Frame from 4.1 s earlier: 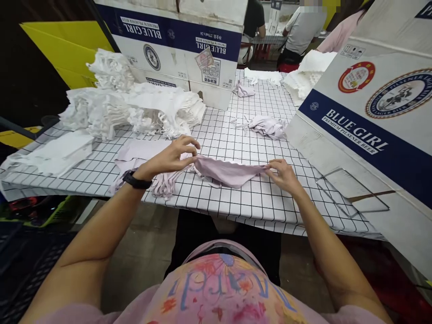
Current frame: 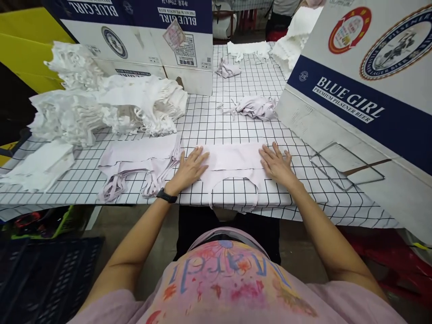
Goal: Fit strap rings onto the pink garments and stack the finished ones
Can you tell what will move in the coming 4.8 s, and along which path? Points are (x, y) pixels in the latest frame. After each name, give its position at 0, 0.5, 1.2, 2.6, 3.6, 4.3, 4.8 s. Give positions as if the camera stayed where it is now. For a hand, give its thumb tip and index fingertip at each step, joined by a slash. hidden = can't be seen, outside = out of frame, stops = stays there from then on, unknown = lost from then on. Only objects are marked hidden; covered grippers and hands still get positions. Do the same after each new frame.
left hand: (206, 164)/(208, 153) (223, 169)/(228, 159) (260, 186)/(266, 173) (264, 190)/(269, 172) (278, 199)/(276, 196) (264, 212)/(260, 213) (261, 199)/(256, 202)
right hand: (266, 158)/(261, 149) (277, 173)/(273, 168) (254, 211)/(249, 211) (309, 266)/(307, 260) (287, 222)/(283, 220) (261, 217)/(257, 217) (259, 203)/(256, 203)

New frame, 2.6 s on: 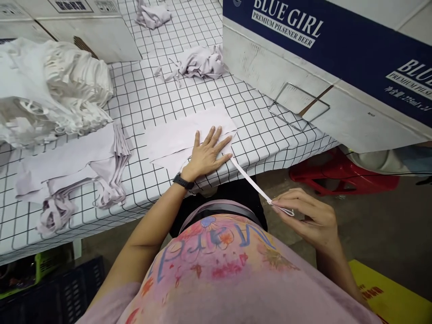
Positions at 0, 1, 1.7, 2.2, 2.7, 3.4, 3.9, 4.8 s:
pale pink camisole top: (189, 140) (188, 137) (188, 135) (188, 134) (189, 132) (191, 130) (189, 131) (189, 134)
left hand: (232, 155)/(232, 136) (240, 160)/(240, 158) (231, 177)/(228, 179) (225, 165)/(223, 170) (211, 140)/(213, 140) (209, 133)/(210, 137) (209, 132)/(210, 138) (210, 133)/(209, 143)
right hand: (277, 207)/(272, 204) (253, 178)/(249, 178) (231, 182)/(227, 184) (226, 169)/(225, 171) (218, 142)/(221, 146) (211, 133)/(213, 139) (210, 130)/(212, 136) (208, 136)/(214, 144)

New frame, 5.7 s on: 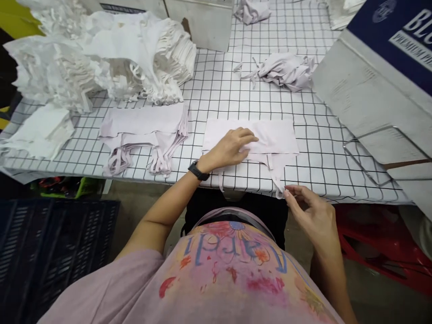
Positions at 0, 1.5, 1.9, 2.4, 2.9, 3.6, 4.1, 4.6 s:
pale pink camisole top: (253, 142) (245, 149) (245, 149) (246, 145) (250, 143) stops
left hand: (247, 149)/(257, 144) (224, 172)/(226, 167) (224, 172)/(226, 167) (224, 169)/(226, 167) (230, 150)/(230, 150) (229, 145)/(229, 147) (230, 145)/(229, 149) (230, 144)/(229, 151)
right hand: (282, 193)/(280, 191) (263, 236)/(254, 217) (267, 240)/(254, 224) (253, 189)/(247, 189) (243, 168)/(243, 172) (234, 147)/(236, 152) stops

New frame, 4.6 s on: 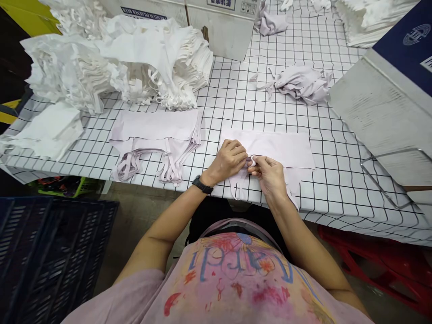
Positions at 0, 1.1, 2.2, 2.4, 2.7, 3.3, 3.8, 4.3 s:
pale pink camisole top: (268, 153) (268, 153) (262, 152) (265, 153) (264, 152) (266, 151) (315, 126) (350, 66)
left hand: (247, 156)/(244, 162) (245, 158)/(242, 166) (220, 149)/(221, 151) (225, 145)/(226, 144) (217, 135)/(221, 134) (221, 134)/(224, 133) (216, 94)/(226, 85) (193, 9)/(202, 0)
right hand: (252, 156)/(253, 161) (246, 160)/(248, 165) (304, 154)/(302, 147) (308, 144)/(309, 138) (306, 138)/(307, 134) (308, 133)/(312, 134) (420, 100)/outside unknown

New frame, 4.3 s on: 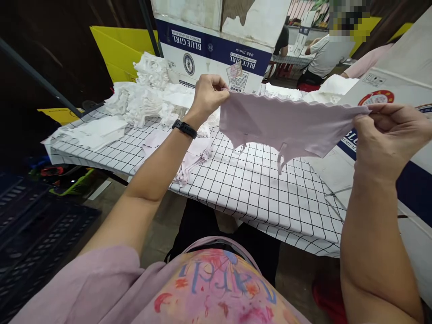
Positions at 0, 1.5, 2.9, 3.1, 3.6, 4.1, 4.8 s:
pale pink camisole top: (283, 126) (159, 161) (185, 150) (183, 148) (176, 144) stops
pale pink camisole top: hidden hidden hidden hidden (277, 134) (281, 135) (277, 149)
right hand: (358, 118)/(362, 108) (196, 148)/(200, 148) (210, 143)/(210, 143) (220, 145)/(219, 145) (286, 139)/(284, 133) (286, 141)/(284, 142) (300, 124)/(299, 128)

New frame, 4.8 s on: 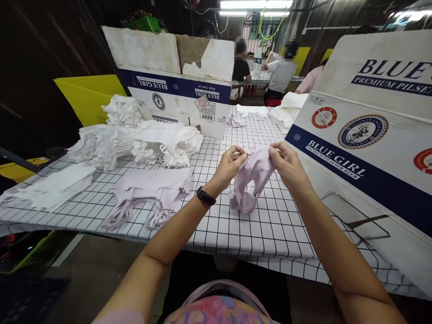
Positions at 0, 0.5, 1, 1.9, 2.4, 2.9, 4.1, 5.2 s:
pale pink camisole top: (252, 176) (243, 194) (234, 201) (239, 192) (231, 216) (248, 206) (237, 206) (242, 193)
left hand: (252, 153)/(244, 157) (235, 170)/(231, 165) (224, 175)/(235, 171) (205, 178)/(217, 166) (212, 231)/(219, 226) (228, 206)/(231, 208) (235, 205)/(238, 201) (226, 192)/(222, 191)
right hand: (267, 148)/(268, 151) (249, 180)/(249, 174) (246, 203)/(248, 196) (262, 186)/(259, 186) (257, 218)/(255, 218) (262, 199)/(255, 193) (243, 204)/(240, 207) (264, 187)/(258, 181)

